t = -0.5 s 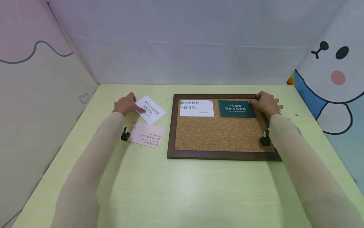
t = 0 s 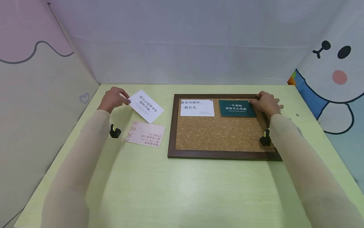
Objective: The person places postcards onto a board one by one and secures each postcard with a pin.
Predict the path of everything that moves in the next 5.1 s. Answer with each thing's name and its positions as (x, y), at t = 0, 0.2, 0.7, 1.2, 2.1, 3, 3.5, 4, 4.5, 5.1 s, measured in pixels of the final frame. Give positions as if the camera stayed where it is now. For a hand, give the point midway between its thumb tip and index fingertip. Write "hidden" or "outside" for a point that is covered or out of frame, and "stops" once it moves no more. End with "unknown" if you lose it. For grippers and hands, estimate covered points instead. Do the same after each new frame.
white postcard with centered text: (146, 106) (143, 106) (141, 103) (145, 94) (190, 115) (199, 131) stops
left hand: (128, 100) (125, 99) (122, 98) (127, 95) (171, 117) (180, 139) (178, 142) (179, 137) (184, 132) (182, 132)

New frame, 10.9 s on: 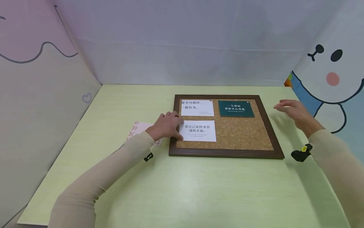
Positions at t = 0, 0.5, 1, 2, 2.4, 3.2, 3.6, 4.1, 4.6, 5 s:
small metal pin: (274, 108) (254, 105) (232, 111) (213, 123) stops
left hand: (182, 131) (183, 131) (183, 131) (183, 131) (183, 131) (182, 131) (182, 130) (182, 130) (176, 128) (158, 128)
right hand: (271, 106) (254, 104) (232, 109) (214, 122) (214, 122) (212, 116) stops

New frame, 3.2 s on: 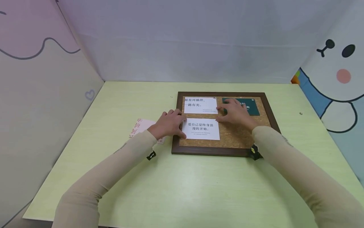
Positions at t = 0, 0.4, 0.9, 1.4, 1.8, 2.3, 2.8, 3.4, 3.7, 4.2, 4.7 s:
left hand: (186, 129) (186, 128) (186, 128) (179, 126) (161, 126) (147, 129) stops

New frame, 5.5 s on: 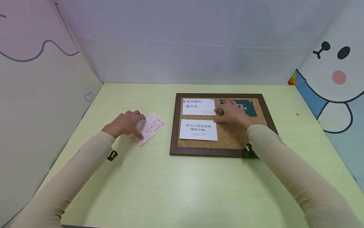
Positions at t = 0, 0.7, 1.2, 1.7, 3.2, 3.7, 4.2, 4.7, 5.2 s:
left hand: (143, 130) (143, 129) (142, 129) (141, 128) (143, 128) (141, 126) (139, 125) stops

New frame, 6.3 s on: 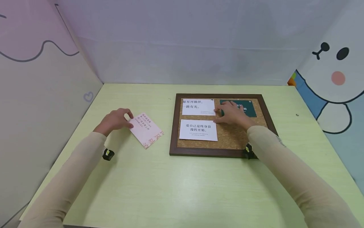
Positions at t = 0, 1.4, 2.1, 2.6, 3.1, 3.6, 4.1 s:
pink postcard: (146, 130) (145, 117) (151, 103) (162, 94) (174, 94) (189, 100) (210, 107)
left hand: (131, 123) (125, 117) (133, 107) (144, 100) (156, 103) (173, 108) (192, 113)

